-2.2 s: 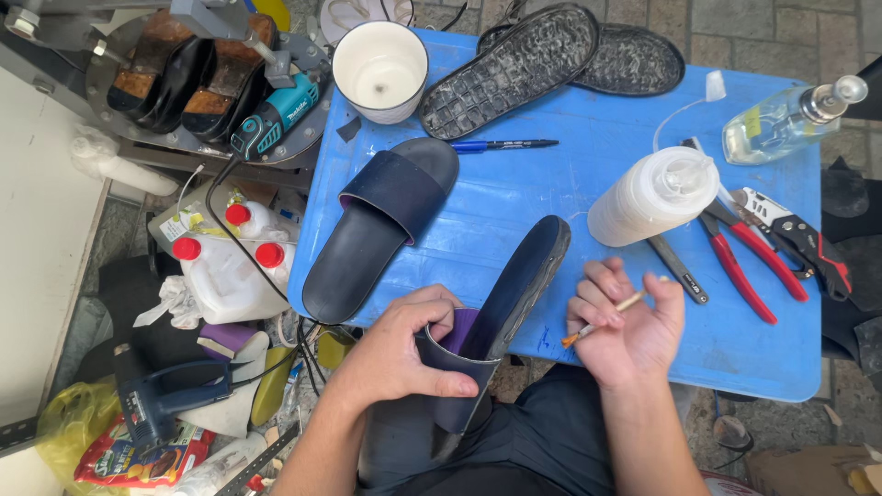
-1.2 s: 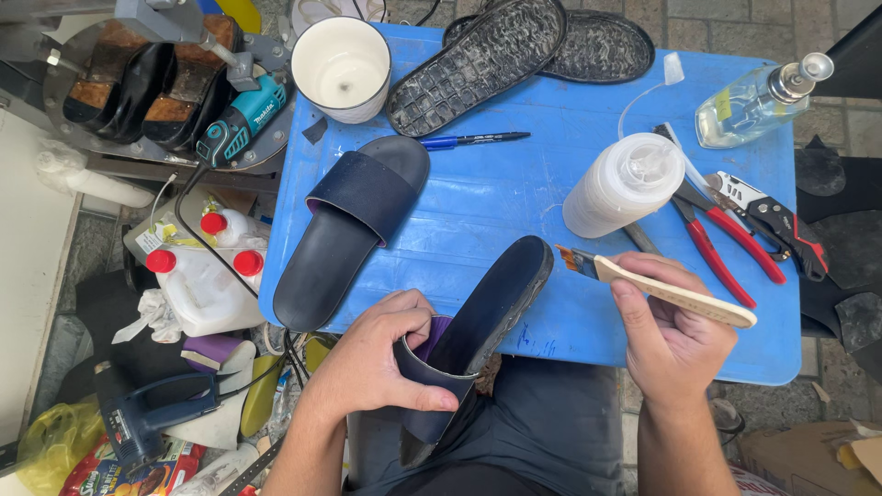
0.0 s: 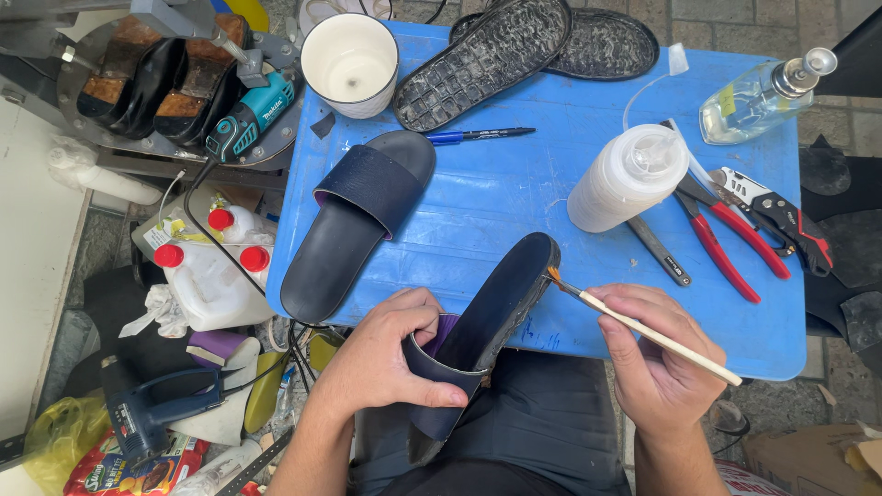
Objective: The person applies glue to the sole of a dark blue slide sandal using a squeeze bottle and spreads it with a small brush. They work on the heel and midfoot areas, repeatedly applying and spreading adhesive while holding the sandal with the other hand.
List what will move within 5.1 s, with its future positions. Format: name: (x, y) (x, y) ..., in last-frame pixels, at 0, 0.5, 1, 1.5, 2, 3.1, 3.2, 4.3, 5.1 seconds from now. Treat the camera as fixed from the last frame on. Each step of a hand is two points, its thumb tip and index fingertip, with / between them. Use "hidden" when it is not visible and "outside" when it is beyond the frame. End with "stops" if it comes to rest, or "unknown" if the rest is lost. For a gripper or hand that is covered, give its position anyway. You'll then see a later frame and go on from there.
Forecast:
dark blue slide sandal: (477, 342) (476, 342) (476, 341) (477, 340) (478, 337) (477, 331) (478, 331) (478, 325) (481, 319)
small wooden-handled brush: (639, 327) (628, 342) (620, 353) (606, 362) (602, 364) (597, 363) (593, 366) (582, 383) (586, 372)
left hand: (462, 405)/(409, 347) (461, 406)/(408, 348) (460, 404)/(409, 349) (464, 401)/(412, 346) (464, 400)/(412, 345) (466, 389)/(411, 340) (466, 389)/(411, 340) (466, 379)/(412, 337) (471, 371)/(417, 332)
right hand: (601, 313)/(612, 299) (590, 323)/(600, 307) (581, 335)/(590, 319) (569, 345)/(578, 330) (565, 354)/(573, 336) (561, 357)/(567, 337) (559, 360)/(562, 340) (550, 365)/(554, 356) (555, 354)/(556, 347)

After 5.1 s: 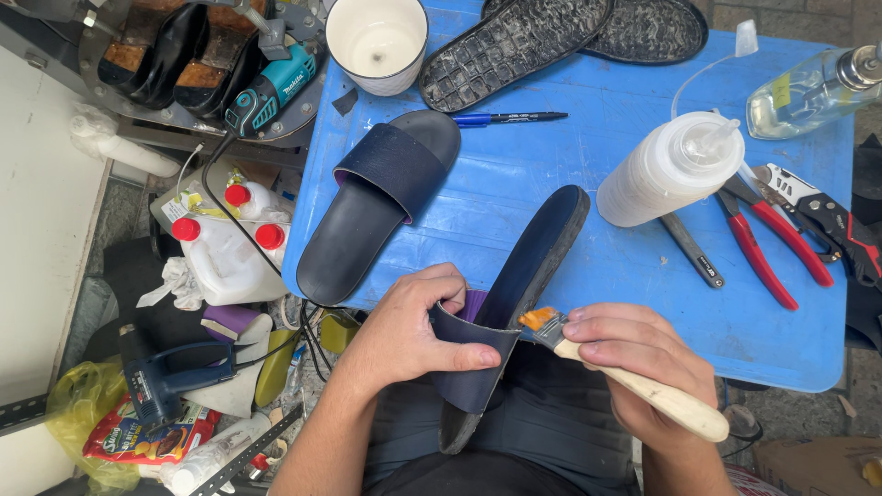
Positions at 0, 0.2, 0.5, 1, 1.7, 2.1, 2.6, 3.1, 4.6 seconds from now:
dark blue slide sandal: (506, 311) (507, 311) (506, 310) (511, 312) (509, 311) (508, 308) (496, 293) (495, 269) (516, 230)
small wooden-handled brush: (617, 372) (639, 362) (621, 368) (664, 319) (627, 358) (637, 343) (639, 323) (568, 348) (627, 268)
white glue squeeze bottle: (668, 171) (668, 171) (668, 171) (668, 171) (668, 171) (668, 171) (668, 171) (668, 171) (668, 205)
left hand: (494, 364)/(438, 320) (494, 363)/(438, 320) (495, 361)/(439, 318) (499, 365)/(440, 322) (502, 357)/(440, 322) (501, 354)/(439, 318) (473, 321)/(438, 300) (458, 287)/(455, 288) (497, 262)/(461, 260)
right hand: (584, 351)/(587, 345) (595, 339)/(605, 329) (585, 354)/(591, 339) (620, 298)/(639, 284) (585, 340)/(595, 322) (602, 347)/(607, 327) (611, 327)/(615, 312) (540, 337)/(553, 323) (731, 201)/(678, 172)

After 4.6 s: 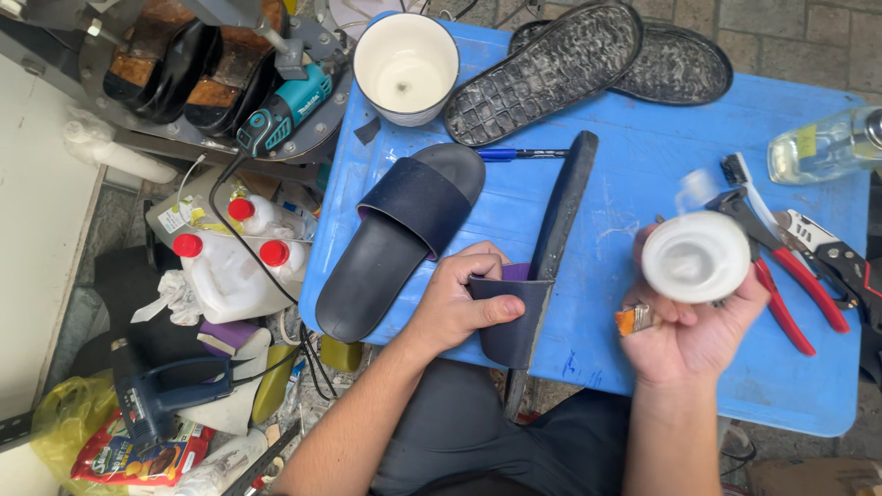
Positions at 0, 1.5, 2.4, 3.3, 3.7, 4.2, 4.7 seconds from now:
small wooden-handled brush: (648, 316) (812, 382) (804, 400) (791, 426) (788, 431) (644, 362) (644, 329)
white glue squeeze bottle: (693, 256) (750, 310) (735, 328) (729, 356) (723, 363) (707, 288) (704, 235)
right hand: (759, 258)/(704, 223) (753, 343)/(748, 282) (746, 365)/(723, 311) (732, 391)/(728, 322) (740, 403)/(719, 325) (726, 285)/(649, 260) (720, 284)/(630, 275)

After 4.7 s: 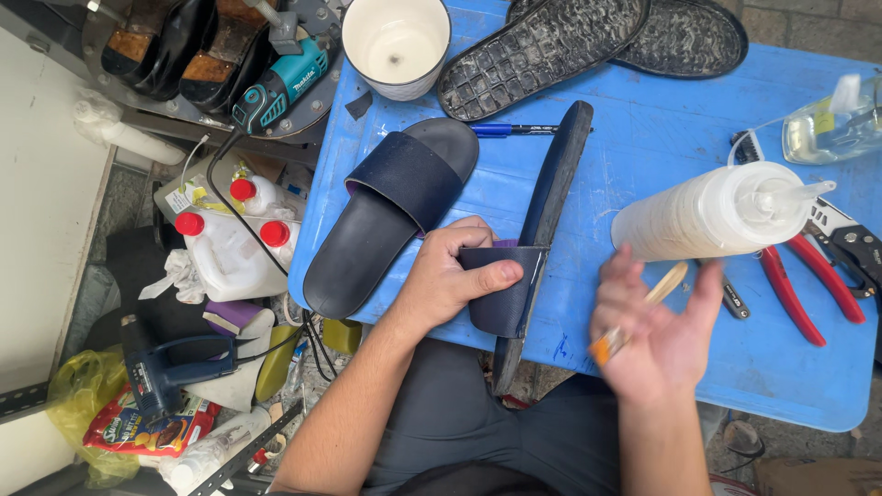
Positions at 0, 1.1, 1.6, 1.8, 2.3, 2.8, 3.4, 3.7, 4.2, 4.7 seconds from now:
small wooden-handled brush: (641, 311) (643, 343) (643, 362) (653, 337) (641, 343) (641, 345) (642, 350) (640, 361) (640, 355) (637, 367)
left hand: (518, 275)/(474, 276) (531, 296)/(485, 288) (531, 292)/(486, 288) (531, 292)/(484, 288) (531, 292)/(483, 288) (532, 292)/(484, 288) (532, 291)/(491, 288) stops
right hand: (724, 266)/(628, 255) (618, 323)/(637, 311) (618, 355)/(624, 333) (630, 332)/(638, 312) (612, 333)/(628, 313) (612, 334)/(624, 314) (613, 343)/(622, 321) (614, 357)/(618, 336) (616, 355)/(620, 328) (613, 366)/(614, 341)

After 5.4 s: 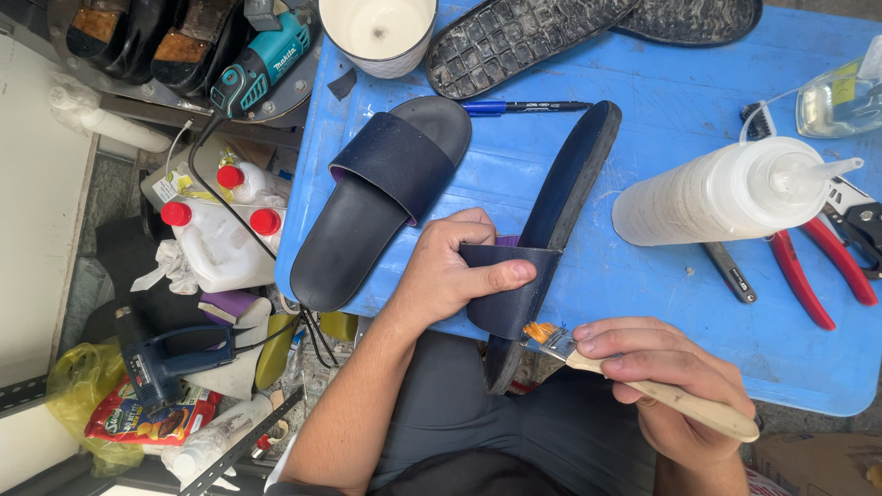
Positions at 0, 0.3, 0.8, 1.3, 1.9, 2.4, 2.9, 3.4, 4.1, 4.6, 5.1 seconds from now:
dark blue slide sandal: (537, 247) (538, 244) (539, 240) (539, 234) (550, 215) (548, 212) (546, 208) stops
small wooden-handled brush: (634, 380) (639, 382) (638, 382) (637, 395) (654, 383) (644, 392) (649, 402) (631, 404) (645, 397) (630, 437) (637, 393)
left hand: (529, 278)/(492, 275) (527, 277)/(497, 272) (531, 271)/(502, 267) (532, 260)/(480, 269) (546, 243)/(497, 254) (542, 239)/(498, 251) (540, 234)/(500, 252) (538, 232)/(499, 248) (540, 231)/(501, 250) (541, 229)/(507, 246) (538, 227)/(509, 245)
right hand: (609, 380)/(607, 356) (622, 392)/(616, 363) (619, 385)/(616, 360) (610, 392)/(612, 368) (626, 375)/(636, 349) (607, 384)/(619, 360) (615, 395)/(626, 368) (593, 394)/(608, 372) (614, 386)/(629, 363) (587, 419)/(598, 399) (603, 380)/(619, 360)

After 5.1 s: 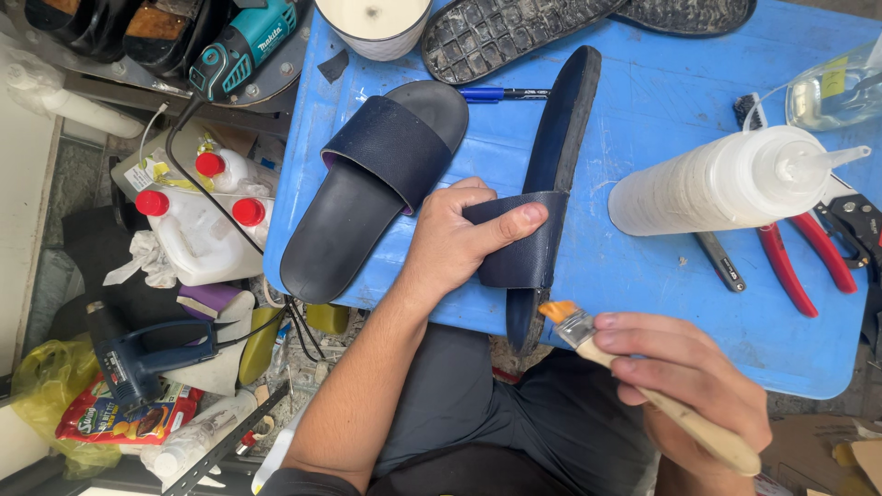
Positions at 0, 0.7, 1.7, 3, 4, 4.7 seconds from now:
dark blue slide sandal: (543, 196) (544, 196) (625, 122) (597, 117) (587, 129) (581, 129)
small wooden-handled brush: (641, 384) (671, 386) (723, 365) outside (881, 428) (854, 425)
white glue squeeze bottle: (717, 183) (717, 183) (717, 183) (850, 318) (837, 322) (814, 331)
left hand: (538, 218)/(504, 237) (539, 217)/(503, 237) (610, 148)/(594, 138) (555, 70)/(582, 95) (563, 69)/(583, 90) (556, 67)/(579, 88)
right hand: (606, 373)/(623, 352) (640, 381)/(658, 358) (739, 370)/(732, 368) outside/(824, 272) (839, 371)/(834, 262) (810, 376)/(817, 285)

